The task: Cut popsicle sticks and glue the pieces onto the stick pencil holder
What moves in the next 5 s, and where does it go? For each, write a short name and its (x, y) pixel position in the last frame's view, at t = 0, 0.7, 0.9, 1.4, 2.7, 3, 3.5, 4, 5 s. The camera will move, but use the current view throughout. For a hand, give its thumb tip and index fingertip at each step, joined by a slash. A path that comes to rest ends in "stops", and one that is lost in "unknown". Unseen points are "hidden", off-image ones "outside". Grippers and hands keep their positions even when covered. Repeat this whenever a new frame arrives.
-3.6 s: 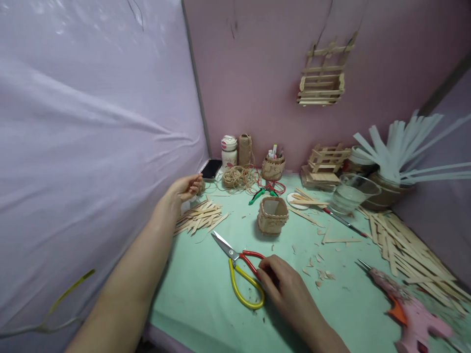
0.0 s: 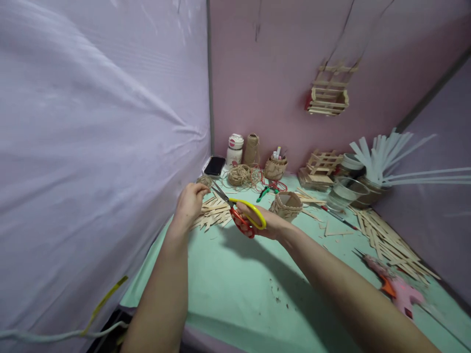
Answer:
red and yellow handled scissors: (241, 211) (236, 240) (235, 239) (236, 227) (222, 200) (233, 218) (262, 282) (270, 284) (270, 284)
short piece of jute twine: hidden hidden hidden hidden hidden (199, 181) (295, 236) (299, 243) (295, 250)
left hand: (207, 191)/(211, 192) (207, 189)/(211, 189) (208, 190)/(212, 190) (206, 186)/(207, 187) (197, 180)/(197, 181) (197, 178)/(198, 178) (279, 237)/(290, 236) (292, 260)/(308, 257) (304, 240)/(302, 239)
right hand: (235, 203)/(241, 220) (231, 230)/(229, 247) (232, 228)/(229, 246) (232, 213)/(233, 236) (218, 186)/(216, 203) (223, 214)/(234, 225) (274, 283)/(268, 272) (298, 229)/(288, 229) (294, 245)/(286, 250)

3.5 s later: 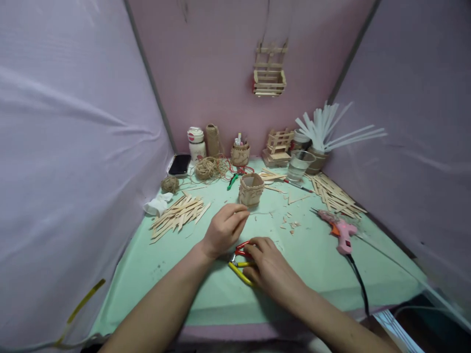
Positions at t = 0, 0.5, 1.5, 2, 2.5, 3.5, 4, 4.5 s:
popsicle stick pencil holder with twine trim: (251, 190) (251, 190) (251, 190) (251, 190) (249, 190) (245, 188) (240, 185) (240, 189)
short piece of jute twine: (256, 213) (262, 217) (263, 225) (266, 207) (276, 199) (273, 193) (279, 189) (273, 197)
left hand: (243, 218)/(252, 213) (259, 233)/(270, 227) (268, 214)/(267, 214) (251, 206)/(238, 189) unknown
right hand: (248, 259)/(242, 251) (259, 206)/(253, 208) (261, 221)/(256, 227) (266, 206)/(263, 214) (277, 198)/(270, 205) (273, 193)/(266, 198) (279, 189)/(272, 194) (273, 193)/(266, 198)

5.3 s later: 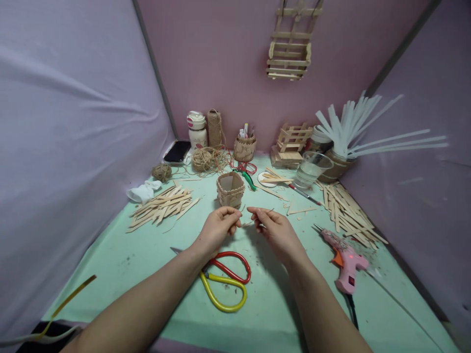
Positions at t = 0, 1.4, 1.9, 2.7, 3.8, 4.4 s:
popsicle stick pencil holder with twine trim: (230, 189) (230, 189) (230, 189) (236, 195) (240, 200) (235, 194)
short piece of jute twine: (244, 216) (244, 219) (239, 217) (249, 211) (241, 220) (232, 241)
left hand: (244, 211)/(241, 215) (242, 212)/(242, 215) (229, 207)/(221, 197) (241, 199)/(236, 190) (251, 213)/(248, 201) (243, 211)/(241, 192)
right hand: (256, 209)/(247, 210) (245, 218)/(253, 212) (251, 210)/(251, 212) (257, 208)/(258, 215) (245, 224)/(249, 235) (316, 253)/(315, 251)

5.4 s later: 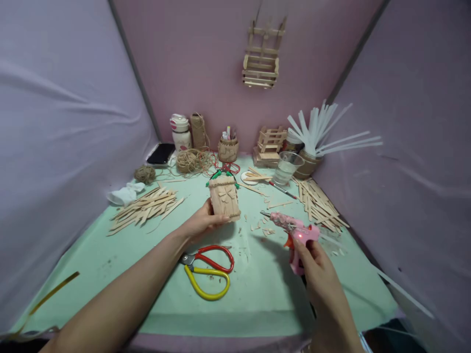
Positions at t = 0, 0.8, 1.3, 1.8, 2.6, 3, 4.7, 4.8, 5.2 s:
popsicle stick pencil holder with twine trim: (224, 198) (230, 207) (231, 208) (231, 208) (229, 207) (228, 206) (219, 194) stops
pink hot glue gun: (297, 233) (275, 234) (274, 234) (273, 234) (272, 235) (271, 235) (307, 233) (303, 232) (308, 236)
left hand: (231, 218)/(229, 195) (235, 227)/(232, 201) (235, 229)/(233, 200) (236, 230)/(232, 201) (234, 227)/(231, 200) (235, 227)/(228, 200) (229, 211)/(218, 191) (230, 213)/(218, 192) (231, 212)/(214, 190)
right hand: (294, 237)/(291, 243) (266, 244)/(263, 240) (264, 244)/(264, 241) (264, 244)/(265, 240) (264, 245)/(265, 243) (264, 245)/(265, 242) (304, 241)/(310, 236) (297, 237)/(303, 229) (230, 209)/(230, 214)

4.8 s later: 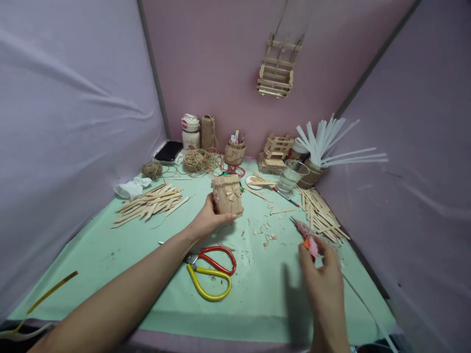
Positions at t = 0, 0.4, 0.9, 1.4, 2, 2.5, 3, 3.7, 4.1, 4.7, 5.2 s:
popsicle stick pencil holder with twine trim: (227, 196) (226, 194) (229, 196) (231, 198) (233, 199) (237, 205) (238, 208) (239, 209) (239, 210) (241, 210) (255, 204)
short piece of jute twine: (224, 246) (224, 246) (224, 246) (224, 246) (224, 246) (224, 246) (224, 246) (224, 246) (224, 246) (224, 246) (231, 238)
left hand: (237, 214)/(225, 193) (238, 214)/(222, 191) (241, 217)/(224, 193) (243, 221)/(226, 194) (243, 224)/(228, 194) (241, 229)/(237, 199) (242, 230)/(236, 202) (243, 232)/(237, 202) (243, 234)/(237, 202) (240, 224)/(240, 206) (237, 227)/(237, 224)
right hand: (302, 243)/(308, 235) (238, 210)/(236, 215) (245, 208)/(242, 213) (247, 205)/(245, 208) (247, 206)/(247, 211) (249, 209)/(257, 208) (248, 207)/(254, 207) (247, 210)/(254, 206) (248, 210)/(255, 204) (254, 202)/(246, 203) (262, 199)/(261, 195)

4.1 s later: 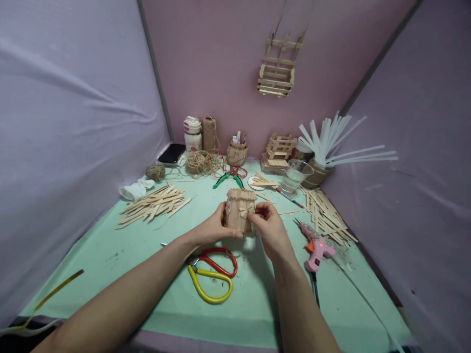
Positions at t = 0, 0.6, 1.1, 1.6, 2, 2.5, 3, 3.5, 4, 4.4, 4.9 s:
popsicle stick pencil holder with twine trim: (241, 212) (243, 213) (256, 206) (251, 209) (247, 212) (248, 210) (246, 211) (243, 207) (225, 199) (222, 202) (222, 202)
short piece of jute twine: hidden (228, 245) (232, 241) (231, 216) (235, 217) (242, 215) (241, 214) (240, 212) (212, 220) (208, 227) (207, 224)
left hand: (244, 236)/(239, 204) (241, 227)/(242, 208) (238, 230)/(239, 226) (231, 209)/(231, 210) (242, 230)/(243, 216) (239, 223)/(245, 214) (238, 220)/(245, 215) (238, 223)/(243, 207) (212, 221)/(217, 217) (207, 226)/(210, 227) (201, 226)/(206, 227)
right hand: (249, 212)/(257, 206) (256, 204)/(247, 205) (264, 201)/(263, 197) (258, 203)/(257, 198) (252, 206)/(253, 202) (251, 208)/(251, 208) (260, 199)/(243, 204) (249, 201)/(246, 201) (221, 211)/(233, 192) (228, 224)/(225, 216) (219, 221)/(217, 222)

